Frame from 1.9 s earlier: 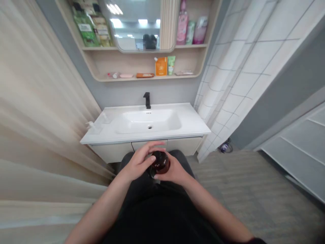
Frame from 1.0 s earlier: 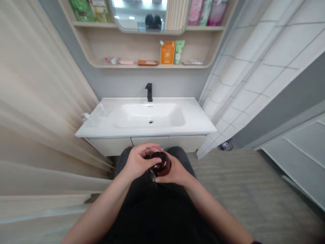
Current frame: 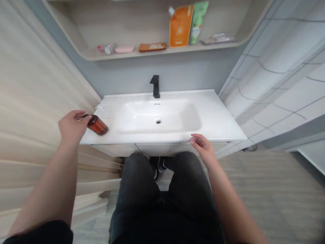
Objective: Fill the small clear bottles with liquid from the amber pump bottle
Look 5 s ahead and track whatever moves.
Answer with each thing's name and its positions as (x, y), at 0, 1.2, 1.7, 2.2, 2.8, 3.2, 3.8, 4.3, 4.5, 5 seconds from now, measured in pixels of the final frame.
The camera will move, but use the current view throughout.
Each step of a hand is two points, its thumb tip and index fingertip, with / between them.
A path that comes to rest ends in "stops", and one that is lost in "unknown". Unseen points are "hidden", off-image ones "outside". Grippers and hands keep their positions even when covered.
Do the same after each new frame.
small clear bottle: (90, 129) (90, 129) (90, 129) (120, 124) (151, 118) (164, 112) (164, 118) (164, 120) stops
white pump head: (82, 123) (82, 123) (82, 123) (113, 119) (147, 114) (159, 109) (160, 118) stops
left hand: (91, 117)/(85, 114) (65, 121)/(66, 124) (85, 129)/(83, 124) unknown
right hand: (191, 140)/(191, 135) (181, 128)/(184, 129) (181, 127)/(184, 129) (181, 128)/(184, 131) (180, 128)/(184, 131) (162, 117)/(162, 106) (162, 123)/(163, 117) (163, 125)/(162, 120) stops

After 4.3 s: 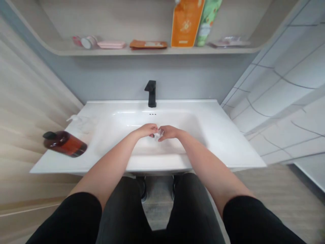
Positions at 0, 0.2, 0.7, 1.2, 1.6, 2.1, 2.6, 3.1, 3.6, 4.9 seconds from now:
small clear bottle: (160, 134) (160, 133) (160, 134) (160, 133) (160, 132) (160, 132) (161, 129) (161, 128) (162, 128) (226, 138)
white pump head: (156, 134) (155, 132) (155, 134) (155, 134) (155, 132) (155, 130) (154, 125) (153, 125) (152, 124) (120, 143)
left hand: (159, 130)/(157, 132) (159, 129)/(158, 132) (161, 132)/(157, 135) (159, 133)/(156, 133) (159, 131)/(157, 133) (157, 127)/(154, 129) (155, 121)/(152, 123) (154, 120)/(150, 123) (153, 120)/(149, 123) (123, 138)/(120, 139)
right hand: (159, 141)/(158, 134) (159, 140)/(159, 133) (160, 142)/(159, 134) (159, 141)/(158, 133) (159, 142)/(157, 134) (159, 139)/(160, 132) (160, 137)/(161, 129) (160, 136)/(161, 128) (160, 135)/(162, 128) (218, 139)/(233, 133)

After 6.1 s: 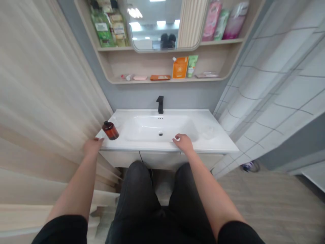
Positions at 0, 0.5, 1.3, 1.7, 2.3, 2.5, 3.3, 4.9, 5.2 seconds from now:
amber bottle: (111, 131) (111, 131) (165, 156) (173, 173) (165, 175) (166, 176) (170, 173) (177, 149) (171, 151)
black bottle cap: (106, 123) (106, 123) (165, 149) (172, 169) (162, 169) (163, 175) (151, 157) (98, 139) (98, 139)
left hand: (103, 139)/(99, 142) (105, 132)/(95, 125) (172, 162)/(164, 146) (174, 170)/(175, 160) (174, 172)/(169, 159) (170, 177)/(173, 162) (155, 160)/(154, 156) unknown
right hand: (174, 139)/(175, 138) (173, 139)/(174, 138) (158, 171)/(163, 148) (165, 190)/(168, 160) (158, 193)/(160, 164) (159, 194)/(163, 164) (163, 189)/(168, 164) (169, 157)/(176, 143) (162, 159)/(169, 143)

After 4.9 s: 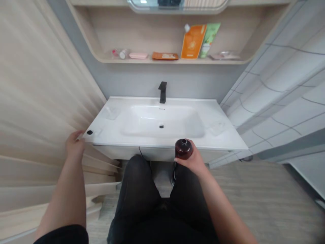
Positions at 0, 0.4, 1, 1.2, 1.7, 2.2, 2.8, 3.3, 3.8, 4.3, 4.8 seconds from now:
amber bottle: (183, 149) (177, 152) (163, 162) (153, 156) (142, 136) (152, 113) (156, 118) (157, 120) stops
small clear bottle: (217, 129) (217, 129) (217, 129) (217, 129) (216, 126) (172, 118) (167, 121) (168, 121) stops
right hand: (174, 158)/(182, 141) (167, 162)/(175, 142) (180, 172)/(188, 143) (212, 138)/(224, 129) (206, 128)/(217, 122) (169, 124)/(173, 115) (167, 127)/(169, 118) (168, 127)/(169, 118) (168, 129)/(168, 120) stops

